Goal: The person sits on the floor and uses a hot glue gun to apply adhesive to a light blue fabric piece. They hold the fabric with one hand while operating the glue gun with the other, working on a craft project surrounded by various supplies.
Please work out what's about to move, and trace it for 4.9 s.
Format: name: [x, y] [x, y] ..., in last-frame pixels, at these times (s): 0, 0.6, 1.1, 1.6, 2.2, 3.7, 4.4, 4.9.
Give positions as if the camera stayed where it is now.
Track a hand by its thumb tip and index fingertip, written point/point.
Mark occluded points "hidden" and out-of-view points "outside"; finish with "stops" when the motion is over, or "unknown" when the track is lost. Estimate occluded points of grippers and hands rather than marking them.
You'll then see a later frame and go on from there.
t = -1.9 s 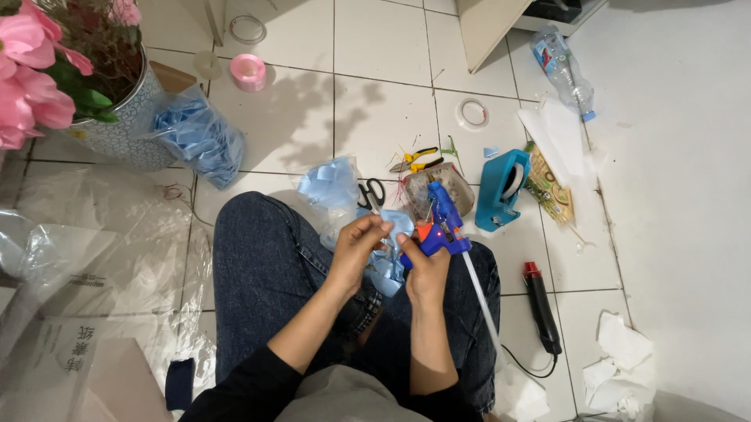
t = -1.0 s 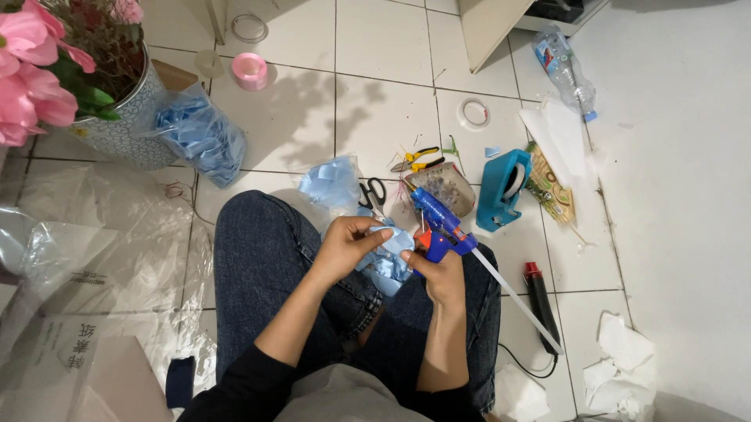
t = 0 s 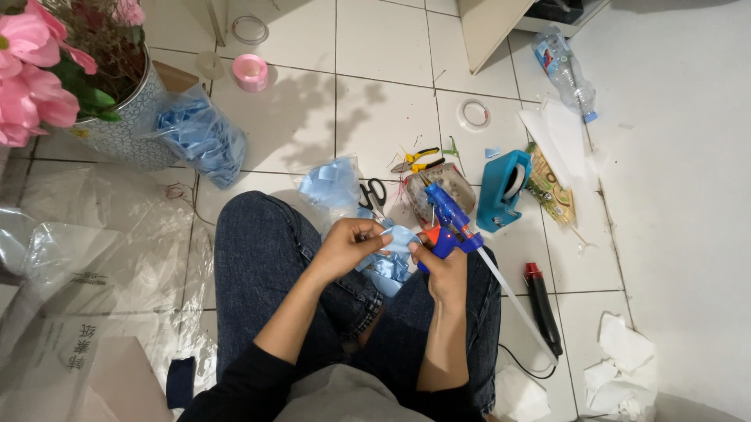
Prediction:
blue hot glue gun: [452, 216] [439, 218] [422, 241] [415, 240] [448, 216] [427, 243] [461, 218] [441, 249]
light blue fabric piece: [400, 239] [399, 242] [366, 215] [367, 216] [388, 230] [368, 212] [407, 252] [396, 244]
left hand: [387, 242]/[389, 242] [405, 254]/[404, 244] [359, 208]/[360, 200] [361, 211]/[362, 201] [384, 224]/[384, 216] [355, 208]/[360, 206] [403, 249]/[407, 242] [396, 242]/[401, 244]
right hand: [410, 244]/[423, 236] [407, 244]/[414, 241] [417, 251]/[420, 248] [409, 248]/[414, 252] [416, 233]/[422, 228] [412, 252]/[418, 247] [421, 238]/[431, 233] [407, 246]/[409, 245]

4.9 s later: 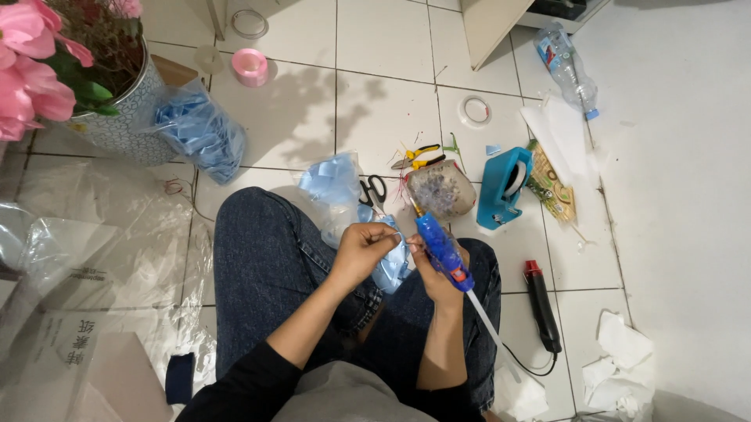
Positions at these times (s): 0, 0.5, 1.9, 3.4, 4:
blue hot glue gun: [441, 249] [438, 252] [446, 248] [426, 223] [445, 216]
light blue fabric piece: [397, 243] [399, 246] [382, 232] [394, 244] [398, 241]
left hand: [396, 241]/[401, 244] [400, 244]/[402, 245] [375, 217]/[381, 220] [397, 240]/[395, 231] [392, 241]/[390, 237]
right hand: [408, 245]/[410, 244] [412, 244]/[414, 242] [398, 260]/[410, 245] [390, 260]/[406, 248] [407, 242]/[422, 233]

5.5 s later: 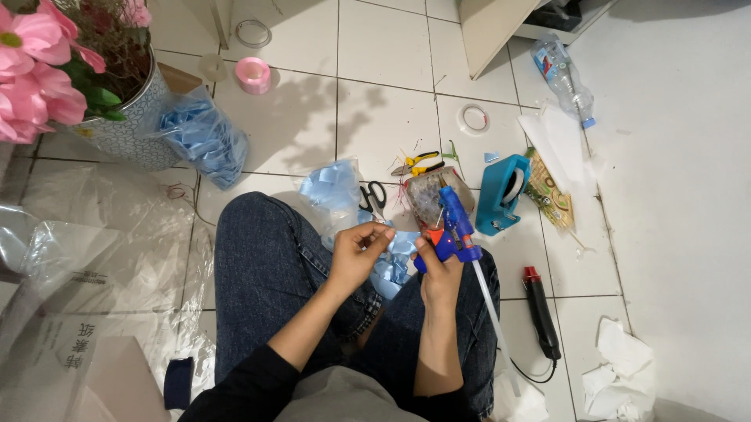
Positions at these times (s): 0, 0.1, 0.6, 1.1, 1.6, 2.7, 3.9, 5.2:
blue hot glue gun: [455, 219] [452, 219] [448, 221] [440, 220] [449, 220] [429, 221] [408, 224] [424, 211]
left hand: [393, 235]/[395, 236] [389, 232]/[391, 235] [404, 242]/[401, 233] [393, 234]/[395, 233] [380, 223]/[388, 224] [350, 246]/[347, 248] [341, 225]/[342, 221] [361, 232]/[362, 201]
right hand: [417, 236]/[428, 235] [412, 239]/[425, 236] [409, 242]/[418, 242] [403, 243]/[415, 241] [410, 241]/[420, 240] [414, 240]/[418, 234] [401, 241]/[410, 234] [391, 234]/[401, 224]

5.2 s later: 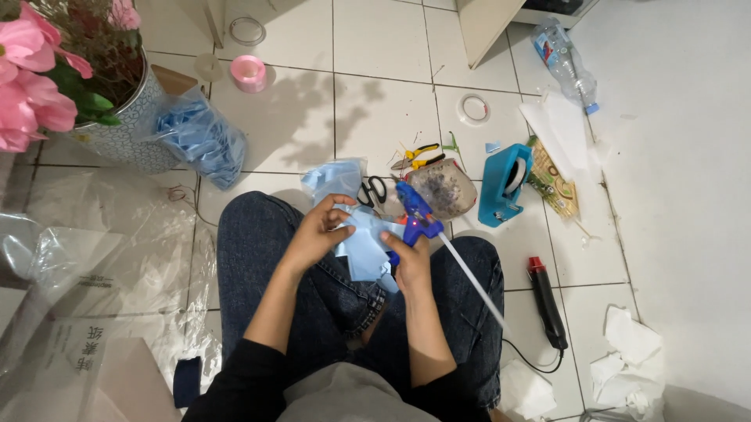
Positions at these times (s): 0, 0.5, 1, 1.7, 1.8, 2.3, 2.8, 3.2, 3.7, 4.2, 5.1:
blue hot glue gun: [417, 209] [437, 217] [461, 227] [459, 234] [458, 230] [450, 215] [440, 233] [412, 243] [407, 241] [405, 252] [453, 220]
light blue fabric strip: hidden [392, 213] [408, 222] [403, 219] [400, 221] [390, 230] [370, 220] [373, 221] [372, 219] [364, 214] [384, 235]
bunch of light blue fabric strips: [365, 244] [380, 241] [361, 246] [365, 232] [358, 228] [359, 228] [336, 220] [338, 222] [338, 223] [331, 221] [351, 229]
left hand: [353, 232]/[353, 201] [374, 220]/[379, 219] [354, 220]/[363, 193] [394, 228]/[393, 224] [386, 221]/[386, 218] [381, 228]/[377, 225] [359, 218]/[357, 214] [358, 219]/[360, 214] [359, 220]/[360, 215] [351, 214]/[352, 210] [373, 234]/[373, 228]
right hand: [384, 233]/[394, 223] [397, 222]/[416, 221] [422, 223]/[438, 222] [414, 222]/[434, 223] [413, 221]/[433, 221] [405, 228]/[421, 218] [432, 238]/[428, 237] [398, 253]/[405, 254] [395, 253]/[403, 259] [393, 263]/[407, 269] [420, 234]/[432, 231]

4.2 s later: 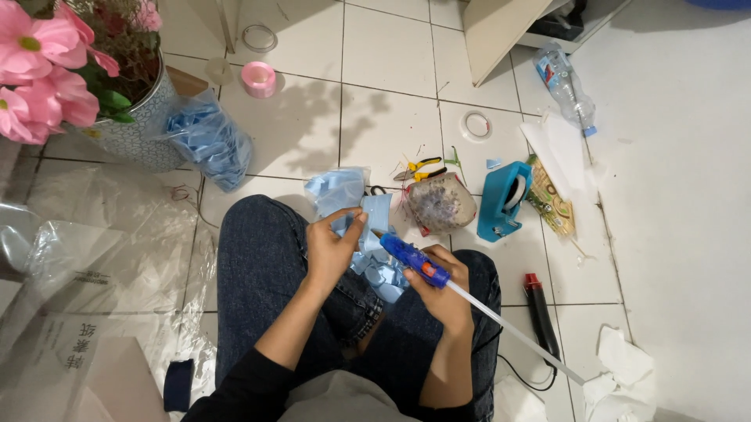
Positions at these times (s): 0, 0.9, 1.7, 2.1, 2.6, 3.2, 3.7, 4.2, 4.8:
blue hot glue gun: [413, 259] [461, 230] [438, 245] [428, 248] [444, 230] [446, 231] [443, 230] [442, 230] [455, 236]
light blue fabric strip: [374, 220] [392, 242] [397, 253] [396, 255] [400, 256] [399, 260] [399, 259] [398, 262] [397, 254]
bunch of light blue fabric strips: [341, 225] [359, 235] [370, 241] [371, 243] [371, 242] [373, 245] [378, 251] [376, 250] [365, 244]
left hand: [362, 220]/[363, 215] [381, 240]/[381, 235] [393, 243]/[396, 243] [399, 248]/[396, 246] [397, 244]/[396, 246] [400, 247]/[398, 249] [400, 256]/[398, 252] [404, 254]/[400, 252] [392, 246]/[395, 246]
right hand: [402, 270]/[414, 277] [428, 242]/[440, 239] [404, 250]/[410, 248] [407, 248]/[411, 245] [408, 251]/[419, 250] [410, 251]/[420, 247] [407, 252]/[419, 245] [409, 251]/[420, 246] [415, 249]/[424, 251]

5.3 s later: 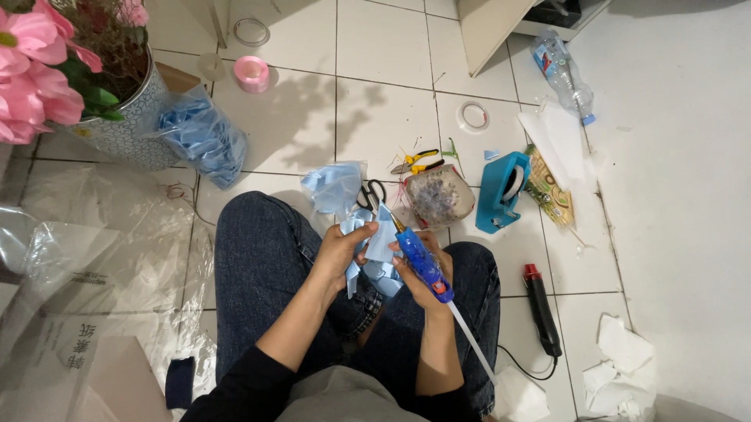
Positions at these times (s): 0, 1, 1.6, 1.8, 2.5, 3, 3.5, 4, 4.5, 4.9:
blue hot glue gun: [422, 263] [459, 231] [443, 221] [441, 220] [441, 228] [461, 221] [429, 227] [426, 246] stops
light blue fabric strip: [381, 236] [388, 221] [402, 243] [401, 242] [398, 247] [400, 235] [397, 253] [373, 230] stops
bunch of light blue fabric strips: [353, 267] [355, 230] [362, 233] [363, 236] [363, 238] [357, 235] [368, 246] [343, 226] [346, 228] [338, 225]
left hand: [375, 225]/[372, 232] [386, 227]/[381, 229] [398, 245]/[393, 233] [388, 247]/[388, 244] [387, 246]/[385, 248] [386, 236]/[384, 237] [392, 261]/[392, 254] [365, 216]/[368, 214] stops
right hand: [386, 259]/[392, 253] [411, 238]/[421, 237] [410, 247]/[424, 241] [411, 252]/[425, 242] [406, 257]/[416, 252] [420, 242]/[429, 237] [403, 257]/[411, 251] [418, 257]/[419, 251] [411, 257]/[416, 259] [414, 258]/[420, 249]

